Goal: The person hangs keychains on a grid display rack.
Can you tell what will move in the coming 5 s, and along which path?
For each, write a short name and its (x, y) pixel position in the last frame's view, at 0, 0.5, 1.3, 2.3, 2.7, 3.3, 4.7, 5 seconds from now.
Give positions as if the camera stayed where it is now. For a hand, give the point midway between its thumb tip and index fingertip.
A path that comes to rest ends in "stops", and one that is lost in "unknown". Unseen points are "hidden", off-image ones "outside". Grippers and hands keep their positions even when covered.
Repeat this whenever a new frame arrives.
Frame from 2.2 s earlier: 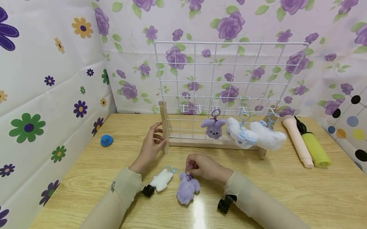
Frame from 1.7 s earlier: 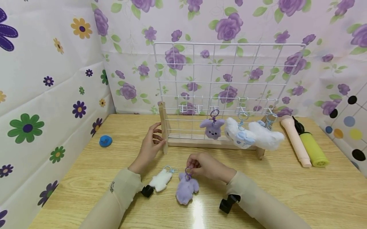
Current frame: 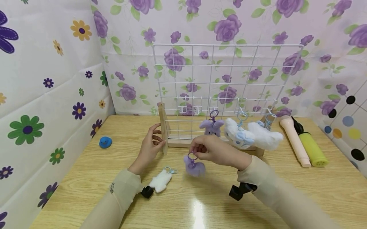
purple plush keychain: (194, 169) (193, 154) (195, 137) (197, 130) (197, 130) (197, 130) hidden (196, 129)
right hand: (190, 152) (189, 140) (192, 120) (196, 112) (196, 114) (197, 112) (184, 132) (181, 139)

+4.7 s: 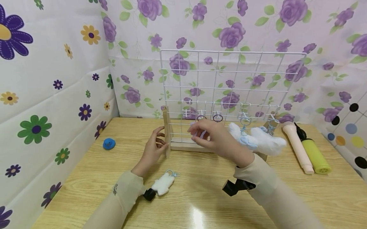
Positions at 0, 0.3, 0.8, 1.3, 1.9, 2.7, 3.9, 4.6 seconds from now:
right hand: (189, 135) (184, 142) (177, 155) (173, 164) (169, 168) (167, 173) stops

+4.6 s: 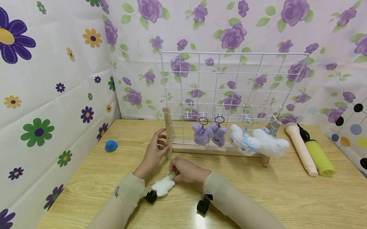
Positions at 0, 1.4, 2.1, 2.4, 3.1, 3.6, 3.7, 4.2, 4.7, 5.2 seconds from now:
small white plush keychain: (163, 186) (164, 187) (163, 186) (168, 182) (181, 168) (188, 155) (189, 153) (188, 140) (189, 135) (188, 134)
right hand: (170, 175) (169, 171) (169, 167) (170, 163) (178, 151) (186, 138) (187, 135) (188, 121) (187, 115) (186, 117)

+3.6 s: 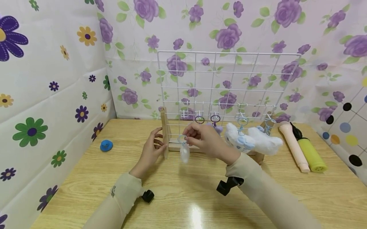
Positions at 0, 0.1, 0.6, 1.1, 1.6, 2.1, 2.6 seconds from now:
small white plush keychain: (185, 153) (185, 151) (185, 139) (186, 133) stops
right hand: (183, 137) (183, 134) (184, 120) (184, 114) (182, 116) (183, 115) (185, 114)

